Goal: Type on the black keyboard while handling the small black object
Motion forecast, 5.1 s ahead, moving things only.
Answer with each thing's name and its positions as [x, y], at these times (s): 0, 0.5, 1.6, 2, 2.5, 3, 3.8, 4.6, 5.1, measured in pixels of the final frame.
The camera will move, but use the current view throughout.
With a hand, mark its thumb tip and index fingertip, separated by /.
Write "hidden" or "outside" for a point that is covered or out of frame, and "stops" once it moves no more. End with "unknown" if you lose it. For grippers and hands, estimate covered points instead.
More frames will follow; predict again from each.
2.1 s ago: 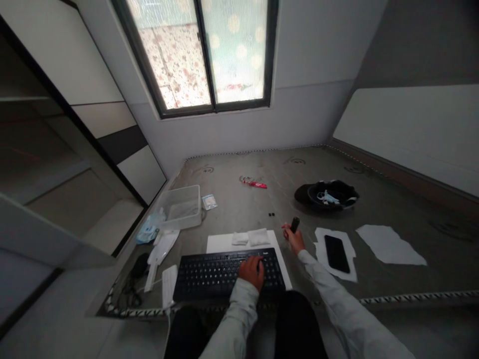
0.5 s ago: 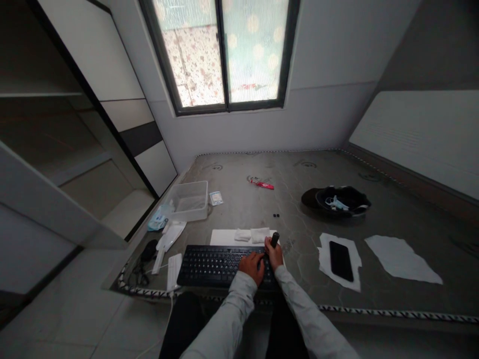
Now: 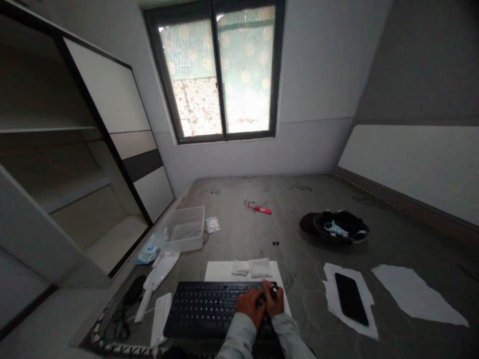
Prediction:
left hand: [264, 306]/[266, 293] [262, 305]/[266, 298] [257, 294]/[261, 291] [255, 293]/[260, 288] [260, 295]/[262, 289] [260, 295]/[262, 289] [259, 296]/[262, 286] stops
right hand: [263, 282]/[264, 292] [266, 280]/[266, 283] unknown

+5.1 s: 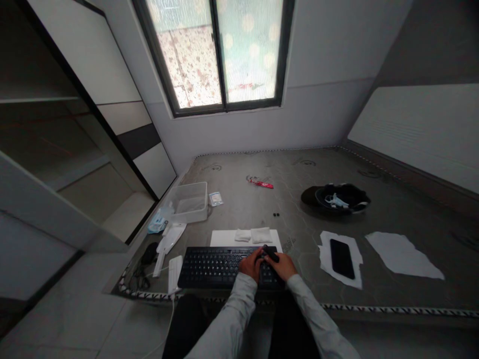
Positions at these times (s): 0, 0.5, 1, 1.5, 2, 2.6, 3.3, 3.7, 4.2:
small black prying tool: [271, 253] [272, 252] [288, 238] [288, 219] [288, 210] [289, 210] [287, 209] [288, 209] hidden
black keycap: hidden hidden [278, 241] [283, 224] [283, 214] stops
right hand: [266, 257]/[266, 259] [266, 257]/[265, 254] [281, 242]/[281, 241] [285, 225]/[285, 223] [285, 215]/[286, 215] stops

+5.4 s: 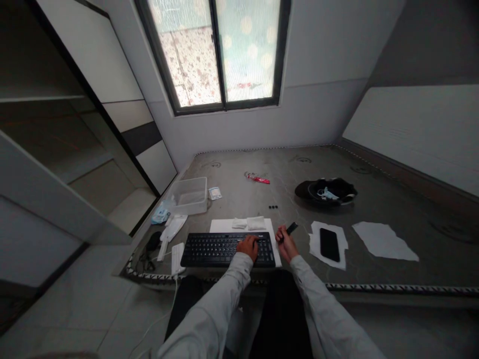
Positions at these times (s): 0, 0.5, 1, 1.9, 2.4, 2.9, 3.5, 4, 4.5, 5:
small black prying tool: [289, 230] [286, 228] [278, 226] [276, 234] [274, 237] [272, 238] [281, 229] stops
left hand: [255, 243]/[259, 239] [270, 247]/[265, 237] [270, 249]/[267, 239] [268, 245]/[265, 238] [267, 246]/[266, 237] [266, 247]/[264, 237] [265, 245]/[263, 241] [262, 241]/[262, 238] stops
right hand: [284, 225]/[280, 230] [279, 222]/[277, 227] [271, 223]/[270, 227] [267, 228]/[267, 237] [265, 231]/[267, 234] [263, 233]/[268, 235] [273, 224]/[273, 234] [276, 226]/[276, 234] stops

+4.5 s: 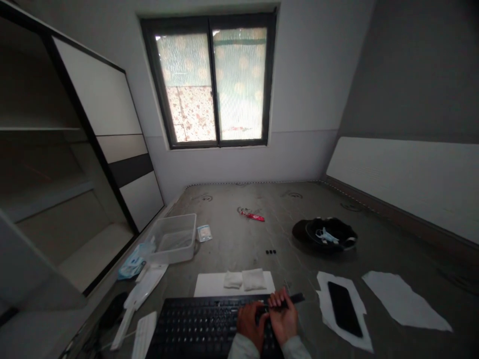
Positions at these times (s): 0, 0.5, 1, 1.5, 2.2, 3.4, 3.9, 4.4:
small black prying tool: [292, 300] [290, 296] [279, 292] [275, 296] stops
left hand: [266, 312]/[264, 308] [262, 309]/[261, 306] [261, 309]/[259, 305] [259, 308]/[260, 300] stops
right hand: [283, 289]/[284, 302] [283, 286]/[284, 298] [268, 296]/[268, 302] [264, 304]/[263, 302] [263, 303]/[264, 303] [264, 305]/[265, 305] stops

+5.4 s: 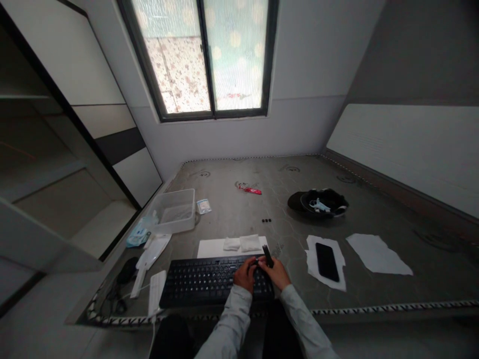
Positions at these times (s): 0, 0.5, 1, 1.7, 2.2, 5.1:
small black prying tool: [268, 256] [268, 256] [267, 257] [268, 257] [268, 257] [283, 265]
black keycap: [257, 261] [257, 260] [257, 261] [257, 262] [258, 262] [273, 220]
left hand: [253, 266]/[256, 259] [253, 266]/[256, 259] [253, 266]/[256, 259] [253, 266]/[256, 259] [254, 268]/[256, 260] [256, 267]/[260, 269]
right hand: [259, 262]/[259, 260] [260, 261]/[259, 260] [258, 263]/[259, 260] [259, 264]/[259, 261] [259, 265]/[260, 261] [282, 264]/[279, 258]

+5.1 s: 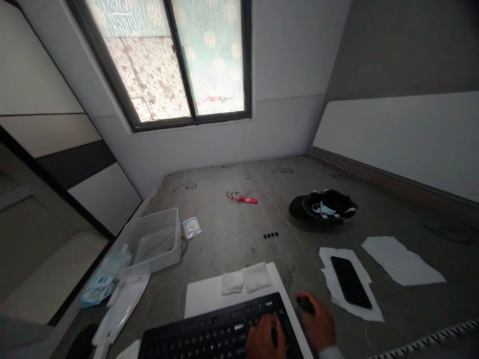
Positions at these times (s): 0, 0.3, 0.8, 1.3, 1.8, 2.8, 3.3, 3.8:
small black prying tool: [305, 304] [315, 327] outside outside outside outside outside outside
left hand: [272, 321]/[278, 322] [274, 322]/[278, 323] [284, 345]/[283, 332] outside outside outside outside outside
right hand: [303, 304]/[296, 294] [311, 323]/[306, 316] outside outside outside outside outside outside

